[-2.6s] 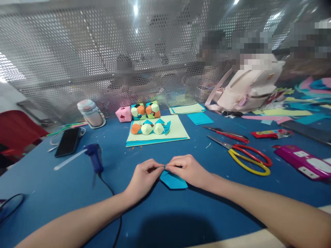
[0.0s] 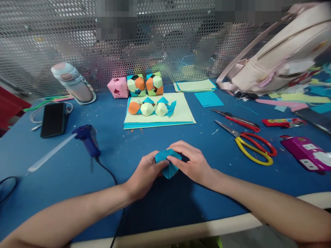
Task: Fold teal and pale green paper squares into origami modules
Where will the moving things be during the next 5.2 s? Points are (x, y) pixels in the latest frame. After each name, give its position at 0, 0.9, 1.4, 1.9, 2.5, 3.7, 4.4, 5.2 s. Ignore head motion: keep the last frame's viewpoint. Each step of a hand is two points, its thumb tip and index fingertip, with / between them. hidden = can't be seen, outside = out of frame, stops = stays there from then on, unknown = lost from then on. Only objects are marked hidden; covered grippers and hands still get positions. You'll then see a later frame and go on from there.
teal folded origami module: (169, 163) (165, 162) (167, 161) (168, 161) (169, 161) (169, 163) (167, 155) (169, 160)
left hand: (171, 159)/(168, 161) (165, 155)/(165, 161) (163, 152)/(167, 159) (163, 152)/(170, 151) (170, 160)/(171, 157) (166, 156)/(173, 155) (163, 152)/(161, 155) (167, 155)/(170, 152)
right hand: (170, 157)/(168, 154) (174, 161)/(166, 157) (175, 151)/(165, 146) (173, 151)/(171, 157) (172, 153)/(171, 156) (172, 157)/(167, 155) (172, 152)/(172, 151) (172, 153)/(169, 156)

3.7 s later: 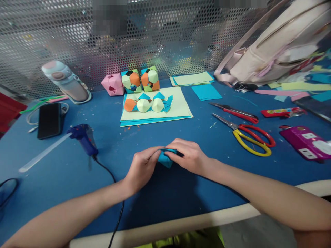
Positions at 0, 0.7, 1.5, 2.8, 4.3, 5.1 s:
teal folded origami module: (165, 158) (164, 151) (165, 156) (164, 156) (165, 161) (162, 156)
left hand: (162, 152)/(169, 150) (159, 148)/(157, 151) (163, 151)/(167, 148) (164, 150)/(163, 152) (162, 157)/(164, 161) (164, 152)/(166, 148)
right hand: (168, 153)/(164, 151) (169, 148)/(169, 147) (168, 149)/(165, 151) (169, 149)/(164, 150) (167, 155)/(162, 156) (169, 148)/(171, 154)

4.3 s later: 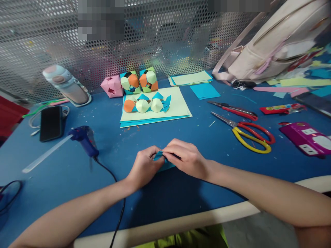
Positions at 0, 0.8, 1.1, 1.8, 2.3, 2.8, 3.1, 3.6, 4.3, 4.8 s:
teal folded origami module: (164, 161) (162, 155) (163, 154) (156, 149) (158, 153) (157, 153) (158, 153) (155, 148) (155, 148) (148, 143)
small teal folded paper pieces: (166, 103) (166, 103) (166, 103) (166, 102) (169, 102) (160, 99) (169, 99) (164, 111) stops
left hand: (162, 157)/(164, 160) (163, 151)/(166, 148) (161, 148)/(164, 153) (154, 143)/(155, 150) (157, 147)/(156, 155) (156, 146)/(156, 156) (156, 146)/(156, 156) (153, 143)/(156, 149) (154, 145)/(156, 142) (145, 139)/(150, 137)
right hand: (166, 153)/(161, 156) (168, 147)/(170, 153) (168, 146)/(167, 149) (172, 108)/(167, 109) (177, 103)/(171, 98) (162, 99)/(153, 95) (178, 94)/(167, 89) (171, 115)/(166, 116) (174, 114)/(165, 112) (197, 96)/(199, 91)

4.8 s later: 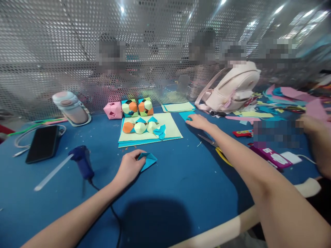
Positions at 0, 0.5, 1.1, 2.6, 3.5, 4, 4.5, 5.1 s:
teal folded origami module: (147, 161) (142, 153) hidden (144, 147) stops
teal paper square: (187, 116) (186, 116) (165, 141) (168, 165) (166, 170) (163, 169) stops
left hand: (145, 158)/(149, 156) (140, 151)/(142, 149) (146, 151)/(145, 140) (152, 166)/(157, 160) (152, 164)/(154, 165) (151, 164)/(152, 166) (150, 161)/(154, 162) (149, 161)/(153, 163)
right hand: (186, 121)/(188, 118) (185, 119)/(186, 117) (177, 126)/(177, 125) (173, 160)/(171, 160) (172, 170)/(172, 177) (172, 175)/(177, 179) (168, 174)/(167, 177) (172, 177)/(167, 178)

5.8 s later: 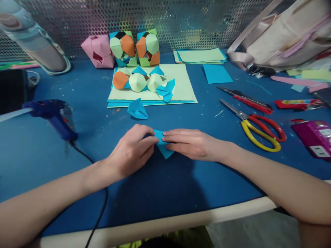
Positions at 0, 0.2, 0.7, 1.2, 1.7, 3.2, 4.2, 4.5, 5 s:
teal paper square: (163, 143) (162, 141) (162, 141) (162, 141) (170, 141) (162, 142) (163, 140) (157, 132) (165, 130)
left hand: (153, 142)/(158, 143) (161, 156)/(164, 155) (159, 160)/(165, 159) (160, 161)/(165, 161) (160, 166)/(165, 161) (162, 172)/(166, 163) (154, 152)/(162, 140) (153, 137)/(149, 132) (159, 136)/(156, 138)
right hand: (174, 150)/(166, 149) (174, 150)/(166, 149) (172, 150)/(162, 145) (171, 150)/(162, 142) (195, 140)/(179, 132) (169, 170)/(155, 131) (174, 143)/(166, 128) (182, 131)/(173, 119) (175, 135)/(171, 123)

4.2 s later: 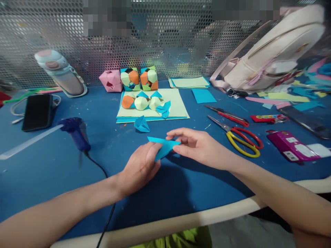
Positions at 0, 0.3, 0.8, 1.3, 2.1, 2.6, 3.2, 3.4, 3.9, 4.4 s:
teal paper square: (164, 147) (160, 141) (165, 139) (165, 148) (170, 144) (172, 146) (169, 157) (167, 158) stops
left hand: (157, 159)/(164, 148) (157, 145)/(154, 141) (162, 144)/(159, 146) (165, 153)/(154, 160) (162, 151)/(155, 149) (158, 148)/(155, 152) (150, 148)/(153, 147) (147, 148)/(153, 150) (148, 147)/(150, 151) (147, 145)/(150, 150)
right hand: (173, 148)/(166, 137) (179, 139)/(171, 131) (174, 143)/(170, 134) (165, 161)/(161, 140) (175, 140)/(175, 139) (174, 140)/(175, 141) (178, 149)/(170, 152) (180, 151)/(169, 155) (179, 154)/(167, 158) (174, 160)/(164, 160)

